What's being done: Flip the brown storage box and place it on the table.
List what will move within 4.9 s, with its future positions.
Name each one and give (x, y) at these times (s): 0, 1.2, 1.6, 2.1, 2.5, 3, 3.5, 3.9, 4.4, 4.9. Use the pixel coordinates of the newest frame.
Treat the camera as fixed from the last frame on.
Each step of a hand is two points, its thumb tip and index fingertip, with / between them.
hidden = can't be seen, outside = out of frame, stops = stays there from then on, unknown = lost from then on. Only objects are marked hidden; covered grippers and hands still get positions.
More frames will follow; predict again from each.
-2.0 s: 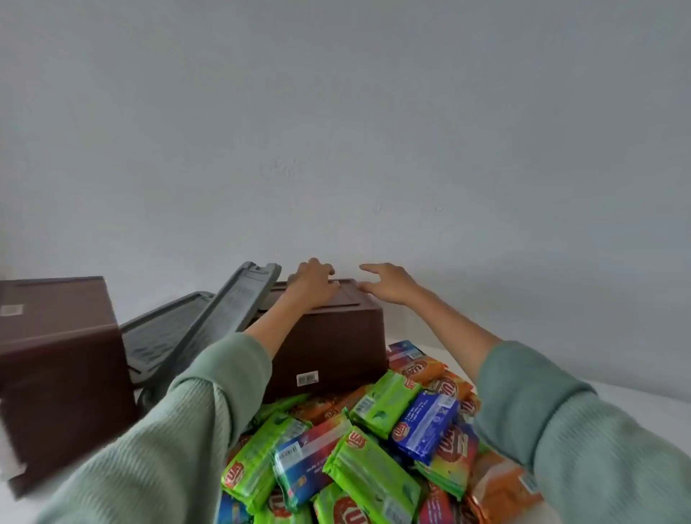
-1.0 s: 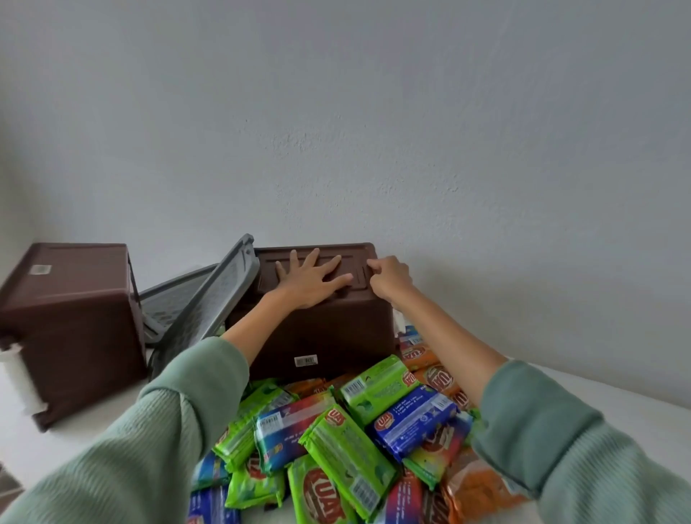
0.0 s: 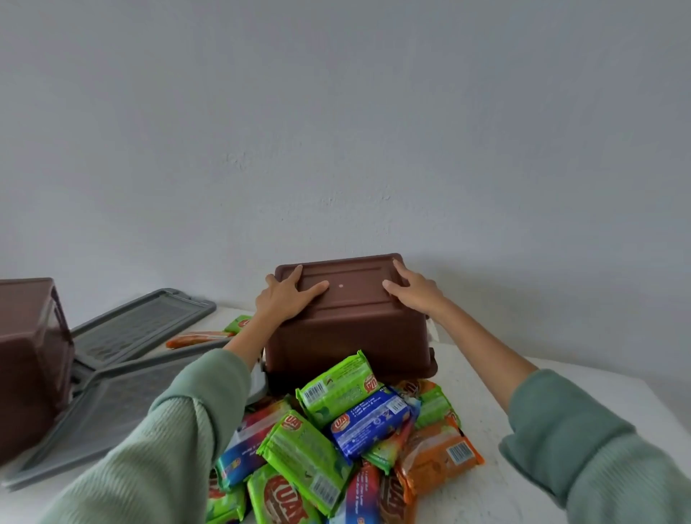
brown storage box: (348, 319) (680, 493) outside outside outside outside outside outside outside outside
left hand: (325, 282)/(298, 264) (617, 361)/(516, 299) outside/(565, 439) outside/(531, 436) (593, 477)/(516, 437) outside/(690, 428) (690, 498)/(590, 404) (686, 452)/(605, 363) outside/(672, 441) outside/(619, 448)
right hand: (383, 281)/(393, 260) outside outside outside outside outside outside outside outside outside

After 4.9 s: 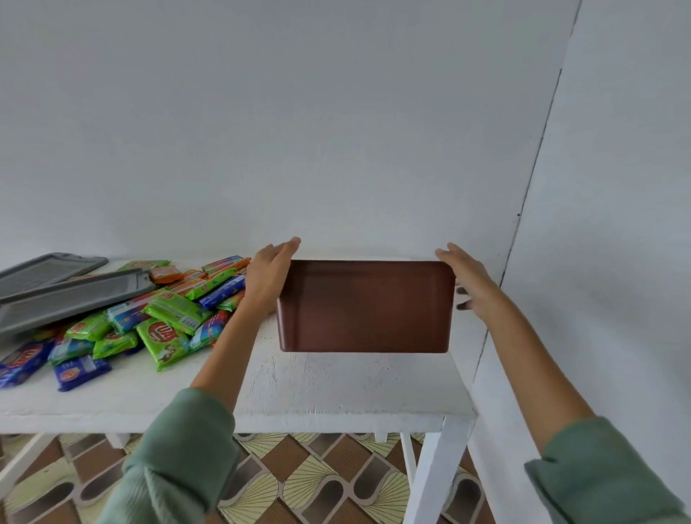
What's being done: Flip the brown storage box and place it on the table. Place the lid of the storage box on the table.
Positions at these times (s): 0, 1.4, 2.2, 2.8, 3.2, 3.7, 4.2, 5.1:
brown storage box: (365, 306) (352, 341) (350, 338) (359, 318) stops
gray plastic lid: (71, 300) (71, 300) (71, 300) (71, 300) (64, 300) (96, 283) (240, 177) (353, 235)
left hand: (294, 237)/(295, 237) (289, 289)/(275, 265) (283, 295)/(267, 272) (58, 264)/(44, 251) outside (26, 290)/(4, 291) (199, 187)/(175, 170) (332, 244)/(310, 207)
right hand: (435, 253)/(443, 246) (408, 285)/(421, 269) (394, 287)/(410, 256) (155, 249)/(171, 220) (84, 279)/(105, 257) (119, 268)/(145, 260) (259, 174)/(280, 155) (382, 240)/(395, 202)

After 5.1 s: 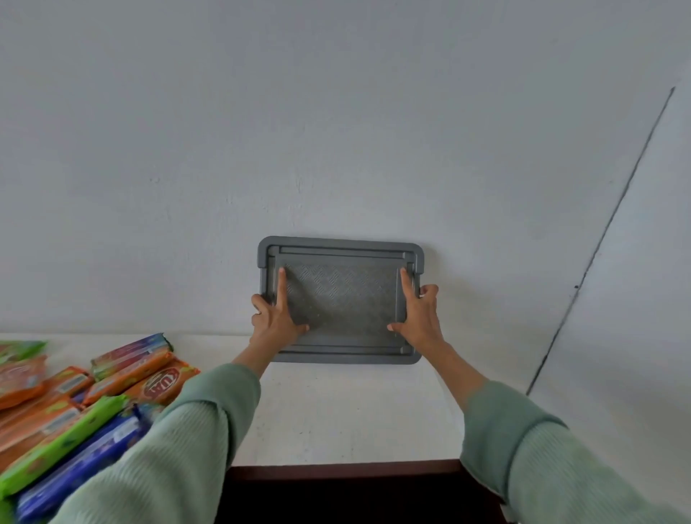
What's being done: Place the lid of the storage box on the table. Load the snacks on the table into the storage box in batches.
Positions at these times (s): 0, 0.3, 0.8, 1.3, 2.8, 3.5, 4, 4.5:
green snack pack: hidden hidden outside hidden outside (135, 416) outside outside
orange snack pack: (19, 380) (19, 380) (19, 380) (19, 380) (19, 381) (263, 386) outside outside
left hand: (309, 328)/(277, 270) (306, 332)/(278, 278) (296, 312)/(272, 262) (67, 315)/(40, 265) outside (148, 443)/(144, 373) outside/(319, 514) outside/(304, 522)
right hand: (387, 326)/(408, 267) (384, 328)/(402, 274) (381, 313)/(405, 262) (180, 297)/(198, 237) (17, 400)/(25, 357) (246, 441)/(230, 338) outside/(373, 507) outside

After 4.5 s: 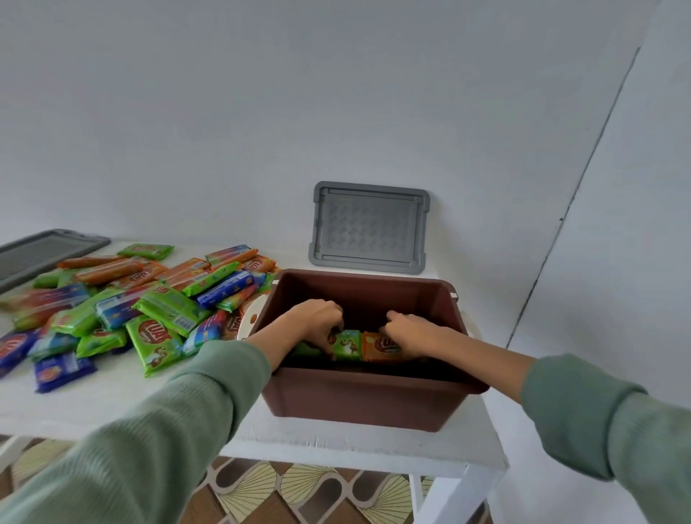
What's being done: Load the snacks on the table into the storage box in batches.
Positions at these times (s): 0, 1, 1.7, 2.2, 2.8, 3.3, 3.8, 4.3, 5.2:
rainbow snack pack: (122, 307) (122, 307) (107, 309) (116, 307) (244, 242) (345, 330) (342, 340) (342, 338) (333, 342)
green snack pack: (171, 309) (171, 309) (165, 311) (153, 309) (290, 251) (394, 334) (383, 343) (380, 341) hidden
left hand: (340, 355)/(345, 324) (125, 294)/(116, 273) (102, 317)/(91, 294) (123, 316)/(109, 284) (242, 264)/(253, 225) (341, 344)/(360, 312) (330, 358)/(352, 316) (325, 348)/(351, 313) (209, 272)/(195, 267)
right hand: (398, 346)/(388, 333) (153, 294)/(156, 265) (159, 329)/(152, 282) (146, 325)/(141, 281) (281, 267)/(270, 219) (394, 352)/(369, 311) (374, 346)/(365, 325) (376, 347)/(362, 316) (224, 290)/(233, 269)

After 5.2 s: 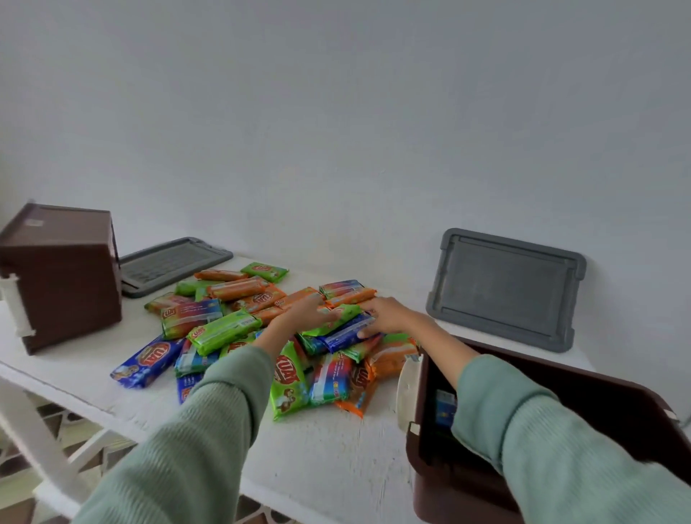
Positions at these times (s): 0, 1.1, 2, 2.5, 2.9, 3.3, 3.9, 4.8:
green snack pack: (335, 319) (297, 315) (498, 393) (479, 404) (478, 403) (465, 405) stops
blue snack pack: (345, 333) (343, 326) (618, 448) (578, 451) (575, 448) (590, 464) stops
green snack pack: (225, 331) (225, 331) (225, 331) (225, 331) (225, 331) (225, 331) (231, 324) (276, 301)
rainbow snack pack: (364, 347) (364, 347) (364, 347) (364, 347) (364, 347) (364, 347) (351, 338) (380, 298)
left hand: (341, 313)/(322, 302) (305, 323)/(292, 301) (514, 425)/(530, 385) (486, 428)/(507, 401) (487, 428)/(503, 401) (401, 300)/(402, 289) (256, 326)/(249, 302) (291, 314)/(276, 288)
right hand: (355, 336)/(361, 312) (347, 342)/(334, 310) (578, 452)/(559, 388) (563, 459)/(533, 409) (555, 450)/(538, 406) (462, 330)/(462, 297) (331, 353)/(332, 314) (368, 310)/(374, 274)

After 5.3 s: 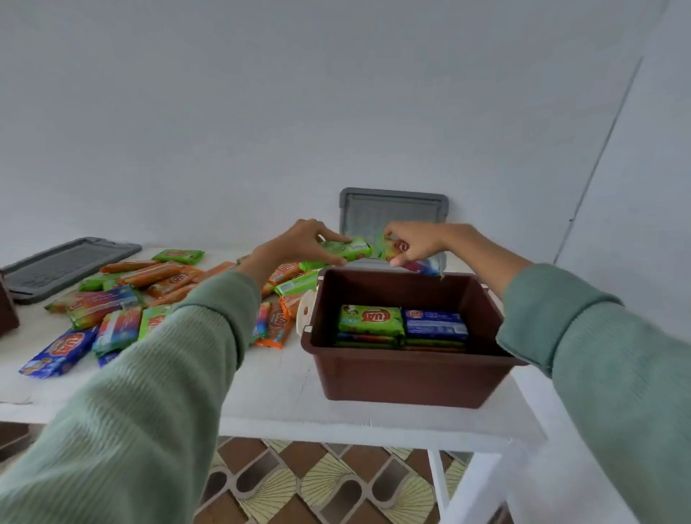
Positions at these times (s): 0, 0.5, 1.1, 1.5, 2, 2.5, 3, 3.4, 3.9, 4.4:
green snack pack: (341, 251) (384, 315) (370, 314) stops
rainbow snack pack: (408, 255) (434, 317) stops
green snack pack: (210, 333) (210, 333) (210, 333) (210, 333) (218, 341) (202, 369) (206, 364) (197, 313) (359, 272) (381, 303)
rainbow snack pack: (260, 322) (260, 322) (260, 322) (260, 322) (252, 328) (268, 337) (264, 338) (274, 281) (430, 269) (438, 310)
left hand: (346, 262)/(350, 239) (382, 328)/(392, 303) (381, 283)/(380, 271) (256, 248)/(261, 241) (218, 313)/(215, 298) (230, 350)/(223, 335) (218, 360)/(201, 336) (222, 304)/(212, 280) (371, 289)/(390, 261) (384, 319)/(411, 294)
right hand: (388, 264)/(386, 237) (420, 330)/(415, 294) (400, 291)/(404, 278) (301, 271)/(304, 249) (239, 338)/(234, 311) (239, 346)/(252, 327) (251, 350)/(258, 315) (253, 291)/(249, 256) (424, 289)/(397, 243) (445, 320)/(420, 291)

